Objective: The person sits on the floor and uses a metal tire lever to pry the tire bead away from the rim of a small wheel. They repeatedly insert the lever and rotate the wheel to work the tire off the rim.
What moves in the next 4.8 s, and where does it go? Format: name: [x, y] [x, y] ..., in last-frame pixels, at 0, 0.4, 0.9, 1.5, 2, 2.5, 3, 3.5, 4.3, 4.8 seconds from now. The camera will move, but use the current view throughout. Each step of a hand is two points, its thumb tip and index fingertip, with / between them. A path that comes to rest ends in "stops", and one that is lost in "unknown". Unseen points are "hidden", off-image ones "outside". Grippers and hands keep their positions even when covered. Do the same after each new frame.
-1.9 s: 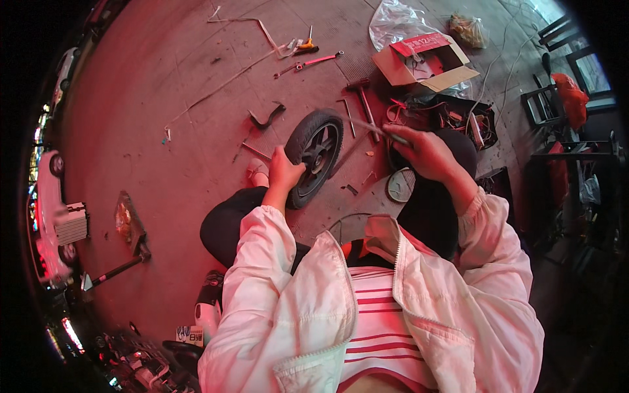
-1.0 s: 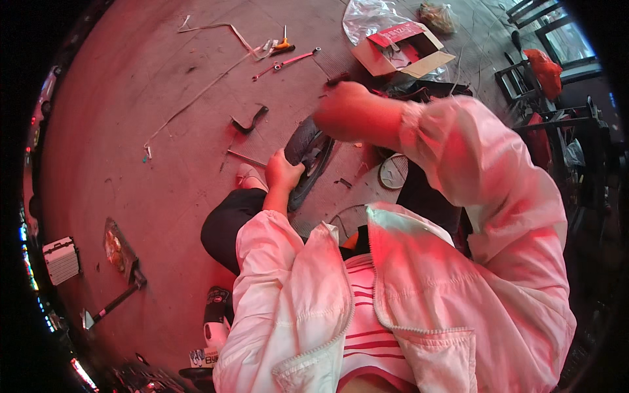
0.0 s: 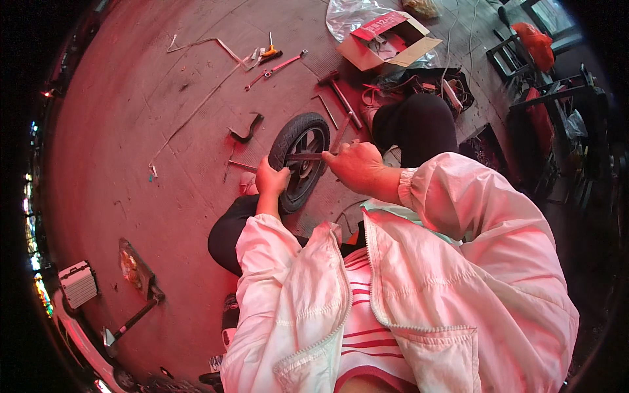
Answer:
small spoked wheel with black tire: [300, 160] [300, 159] [298, 160] [303, 161] [311, 169] [316, 171] [316, 169] [305, 152] stops
flat metal tire lever: [316, 157] [323, 161] [320, 167] [319, 152] [343, 123] [355, 146] [356, 146] [353, 145] [344, 154] [318, 152]
left hand: [285, 168]/[272, 157] [287, 168]/[274, 156] [288, 167]/[271, 158] [298, 181]/[271, 158] [303, 191]/[280, 175] [308, 176]/[285, 159] [312, 167]/[292, 156] [296, 178]/[272, 165] [298, 173]/[274, 167] [294, 174]/[277, 170]
right hand: [340, 171]/[332, 155] [349, 176]/[335, 160] [351, 178]/[339, 165] [344, 139]/[346, 141] [368, 109]/[366, 106] [373, 128]/[370, 127] [372, 129]/[371, 128] [374, 131]/[371, 127] [379, 157]/[366, 147] [348, 155]/[342, 150]

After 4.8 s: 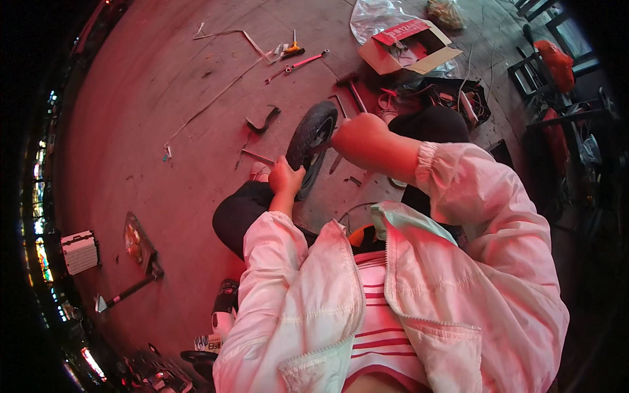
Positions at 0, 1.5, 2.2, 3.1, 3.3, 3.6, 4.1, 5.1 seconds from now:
small spoked wheel with black tire: [312, 145] [299, 149] [302, 157] [301, 181] [292, 173] [296, 162] [305, 163] [311, 165]
flat metal tire lever: [322, 146] [322, 148] [342, 138] [298, 159] [289, 164] [321, 162] [334, 165] [316, 181]
left hand: [301, 167]/[285, 162] [295, 174]/[269, 159] [296, 167]/[273, 156] [289, 174]/[274, 160] [280, 179]/[265, 169] [287, 169]/[269, 160] [306, 173]/[276, 154] [316, 192]/[287, 166]
right hand: [352, 152]/[347, 147] [348, 137]/[348, 136] [373, 138]/[368, 132] [308, 157]/[306, 146] [307, 160]/[302, 149] [348, 173]/[343, 167] [357, 175]/[358, 170] [328, 181]/[327, 181]

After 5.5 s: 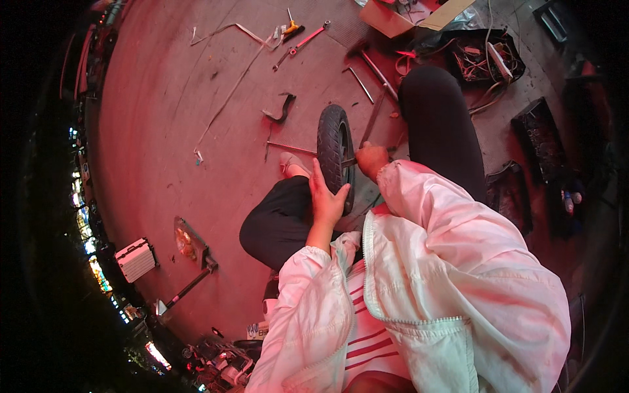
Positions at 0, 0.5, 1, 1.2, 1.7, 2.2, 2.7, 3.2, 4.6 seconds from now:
flat metal tire lever: [353, 161] [367, 162] [367, 182] [371, 160] [379, 146] [384, 145] [385, 143] [385, 149] [381, 151]
left hand: [347, 187]/[314, 159] [350, 189]/[329, 162] [330, 183]/[303, 162] [341, 186]/[317, 162] [344, 191]/[343, 181] [357, 181]/[350, 176] [357, 177]/[352, 171] [364, 178]/[354, 168] [355, 182]/[347, 175]
right hand: [362, 157]/[363, 157] [380, 161]/[381, 161] [368, 170]/[358, 156] [354, 184]/[330, 175] [354, 192]/[342, 178] [357, 190]/[347, 175] [355, 175]/[342, 163] [351, 186]/[331, 169] [353, 192]/[339, 175]

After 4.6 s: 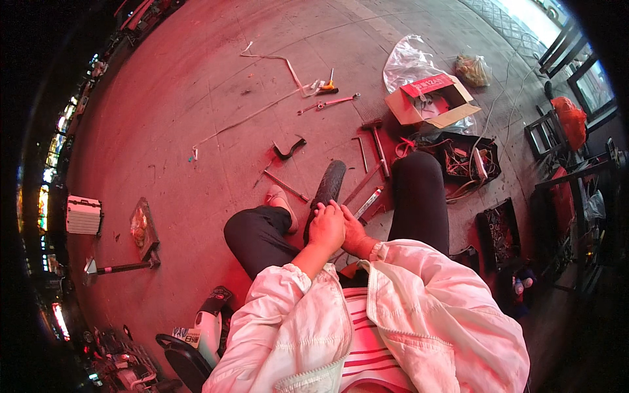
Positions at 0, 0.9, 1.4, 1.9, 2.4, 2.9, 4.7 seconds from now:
small spoked wheel with black tire: [327, 191] [329, 189] [328, 193] [326, 197] [319, 200] [324, 189] [324, 198]
flat metal tire lever: [367, 204] [367, 206] [359, 203] [350, 199] [388, 148] [406, 156] [400, 154]
left hand: [340, 219]/[335, 212] [345, 219]/[336, 217] [321, 216]/[310, 195] [322, 221]/[310, 195] [310, 211]/[296, 188] [327, 218]/[310, 192] [325, 194]/[306, 181]
right hand: [332, 230]/[326, 213] [331, 229]/[323, 212] [333, 224]/[319, 207] [341, 203]/[332, 194] [383, 126]/[372, 135] [411, 130]/[407, 132] [402, 135]/[400, 135]

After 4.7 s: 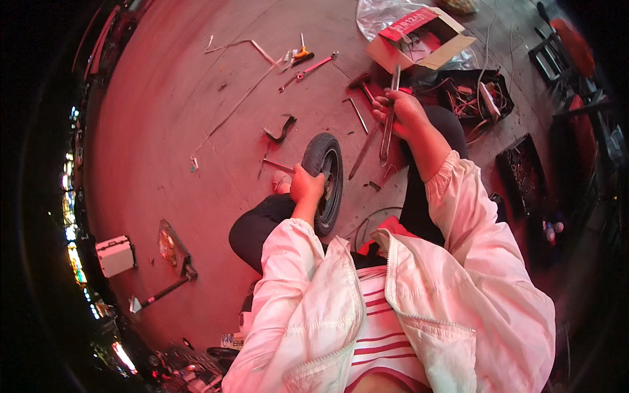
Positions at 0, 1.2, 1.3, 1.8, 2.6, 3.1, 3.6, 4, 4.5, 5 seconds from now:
small spoked wheel with black tire: [323, 180] [322, 169] [323, 174] [321, 175] [315, 177] [314, 173] [314, 171] [314, 170] [315, 171] [319, 175]
flat metal tire lever: [390, 115] [364, 115] [356, 117] [372, 158] [350, 166] [338, 170] [340, 167] [339, 168] [335, 177] [332, 148]
left hand: [322, 175]/[299, 168] [313, 191]/[290, 176] [318, 191]/[295, 174] [313, 190]/[292, 176] [311, 189]/[291, 175] [307, 184]/[284, 172] [306, 185]/[285, 171] [304, 184]/[286, 171] [302, 181]/[286, 173] [310, 192]/[293, 178]
right hand: [386, 92]/[384, 92] [373, 131]/[364, 113] [371, 137]/[362, 119] [376, 169]/[360, 163] [327, 186]/[325, 183] [344, 177]/[325, 174] [348, 171]/[329, 170] [350, 173]/[344, 169] [349, 173]/[350, 175] [342, 133]/[344, 129]

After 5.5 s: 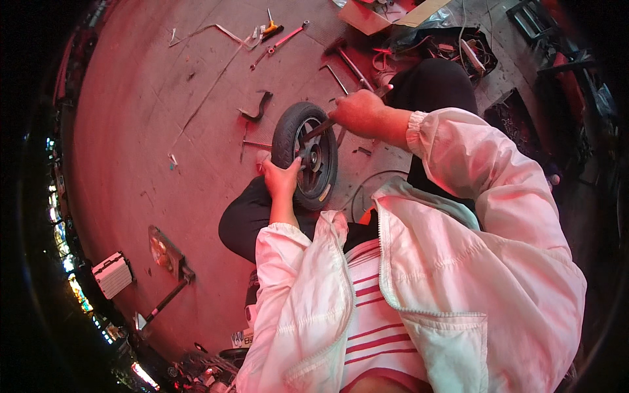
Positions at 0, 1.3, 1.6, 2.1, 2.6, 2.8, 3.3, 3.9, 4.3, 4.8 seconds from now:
small spoked wheel with black tire: [306, 155] [301, 158] [299, 158] [299, 159] [302, 158] [304, 158] [312, 156] [311, 163] [313, 165] [294, 132]
flat metal tire lever: [334, 120] [311, 133] [318, 136] [328, 146] [321, 159] [325, 160] [340, 149] [350, 145] [371, 130] [370, 127]
left hand: [297, 160]/[270, 156] [285, 158]/[266, 156] [282, 158]/[263, 155] [261, 159]/[262, 159] [277, 162]/[261, 156] [287, 165]/[267, 156] [305, 171]/[280, 155] [300, 163]/[273, 162] [307, 169]/[285, 165] [298, 165]/[270, 160]
right hand: [346, 119]/[345, 118] [325, 133]/[318, 130] [332, 137]/[318, 134] [330, 151]/[322, 143] [335, 160]/[334, 159] [336, 163]/[335, 162] [350, 149]/[350, 150] [357, 156]/[357, 151] [369, 147]/[373, 139] [367, 142]/[370, 134]

